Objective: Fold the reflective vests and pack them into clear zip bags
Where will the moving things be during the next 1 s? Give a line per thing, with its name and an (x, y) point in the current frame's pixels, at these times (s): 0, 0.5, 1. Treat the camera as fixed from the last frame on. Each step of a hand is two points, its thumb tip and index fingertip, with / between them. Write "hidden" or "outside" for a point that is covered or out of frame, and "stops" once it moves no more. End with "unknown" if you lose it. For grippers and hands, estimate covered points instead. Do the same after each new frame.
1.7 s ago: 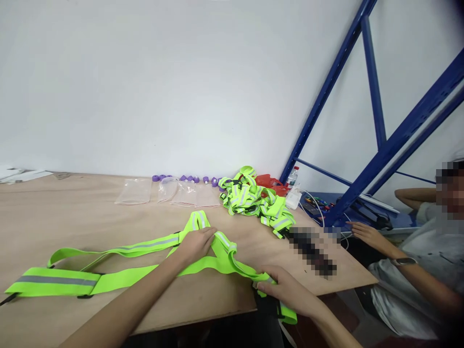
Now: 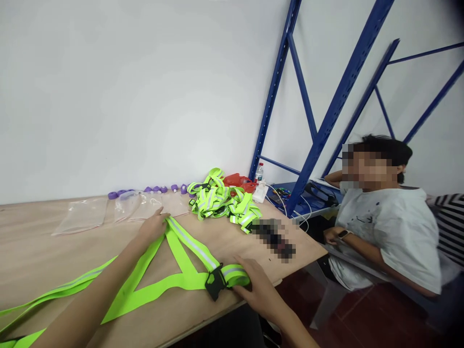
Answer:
neon green reflective strap vest: (161, 284) (157, 286) (150, 285)
left hand: (166, 220)/(172, 215) (222, 298)/(221, 270) (209, 281)/(216, 268)
right hand: (238, 285)/(232, 256) (237, 287)/(232, 259) (222, 294)/(219, 266)

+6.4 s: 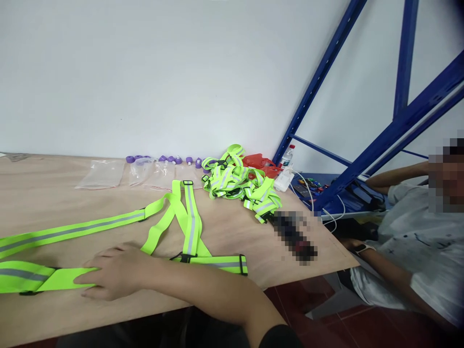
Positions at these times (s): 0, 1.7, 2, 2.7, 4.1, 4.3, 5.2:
neon green reflective strap vest: (161, 232) (156, 237) (156, 232) (163, 245) (172, 236) stops
right hand: (75, 296)/(75, 284) (82, 297)/(80, 283) (83, 298)/(83, 283) (218, 270)/(211, 266) (200, 265)/(197, 241) (199, 266)/(194, 246) (194, 271)/(193, 245)

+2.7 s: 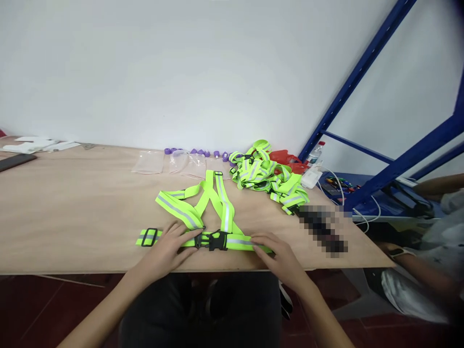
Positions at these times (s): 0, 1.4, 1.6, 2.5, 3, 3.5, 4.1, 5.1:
neon green reflective strap vest: (207, 220) (213, 214) stops
left hand: (195, 246)/(204, 230) (199, 237)/(200, 217) (201, 237)/(201, 218) (202, 241)/(206, 229) (203, 240)/(205, 226) (199, 243)/(205, 227) stops
right hand: (254, 245)/(247, 242) (236, 240)/(233, 221) (235, 241)/(231, 225) (231, 245)/(230, 223) (231, 244)/(231, 221) (233, 244)/(233, 223) (232, 244)/(231, 224) (238, 244)/(230, 225)

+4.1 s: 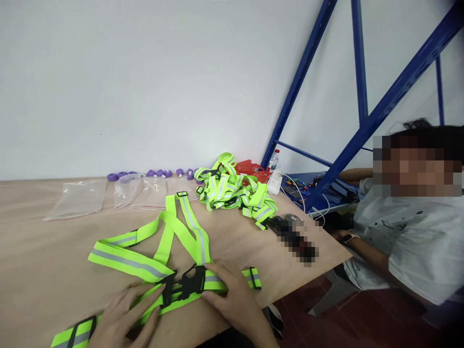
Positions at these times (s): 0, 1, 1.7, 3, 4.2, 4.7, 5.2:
left hand: (159, 310)/(166, 285) (157, 310)/(164, 282) (161, 305)/(168, 279) (159, 308)/(158, 299) (164, 304)/(164, 284) (170, 306)/(169, 288) (177, 307)/(173, 292)
right hand: (206, 294)/(202, 266) (214, 291)/(201, 269) (209, 294)/(201, 265) (211, 289)/(204, 267) (208, 290)/(204, 278) (206, 293)/(202, 281) (204, 297)/(200, 284)

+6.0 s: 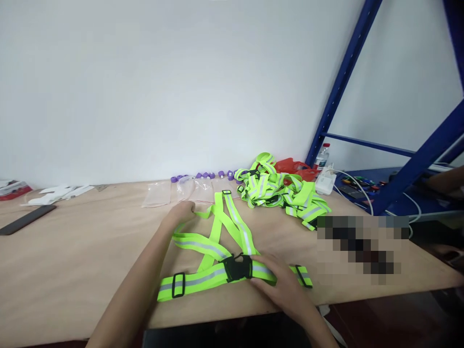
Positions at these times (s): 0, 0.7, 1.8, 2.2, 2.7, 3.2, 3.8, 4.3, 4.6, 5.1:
neon green reflective strap vest: (228, 246) (228, 247) (231, 246) (232, 249) (231, 248) (232, 249) (228, 248) (225, 252) (227, 253) (230, 257)
left hand: (194, 217)/(192, 214) (204, 184)/(204, 188) (163, 310)/(165, 269) (178, 298)/(183, 267) (183, 303)/(188, 275) (186, 302)/(191, 277) (181, 301)/(185, 273) (164, 306)/(172, 274) stops
right hand: (255, 275)/(248, 258) (254, 276)/(249, 260) (309, 284)/(300, 259) (300, 279)/(289, 260) (313, 287)/(287, 262) (306, 273)/(292, 255) (298, 276)/(285, 255) (303, 282)/(287, 265) (308, 284)/(293, 269) (316, 289)/(301, 277)

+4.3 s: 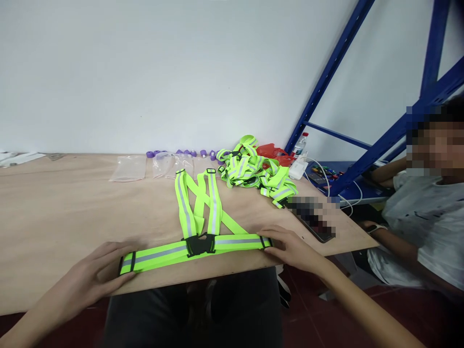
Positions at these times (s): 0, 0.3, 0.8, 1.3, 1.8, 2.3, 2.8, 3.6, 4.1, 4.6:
neon green reflective strap vest: (199, 224) (201, 225) (203, 229) (206, 229) (204, 230) (205, 232) (206, 230) (211, 231) (211, 236) (207, 236)
left hand: (133, 271)/(143, 244) (131, 268)/(143, 242) (131, 271)/(145, 243) (129, 272)/(144, 246) (136, 279)/(150, 247) (263, 294)/(266, 263) (260, 294)/(262, 256) (231, 260)/(235, 252) (237, 261)/(236, 256) (234, 267)/(235, 259)
right hand: (265, 247)/(254, 235) (268, 248)/(258, 238) (274, 252)/(264, 244) (281, 250)/(271, 243) (273, 259)/(263, 246) (273, 269)/(267, 242) (245, 213)/(239, 211) (213, 177)/(213, 172) (215, 174)/(215, 169) (178, 183)/(178, 178)

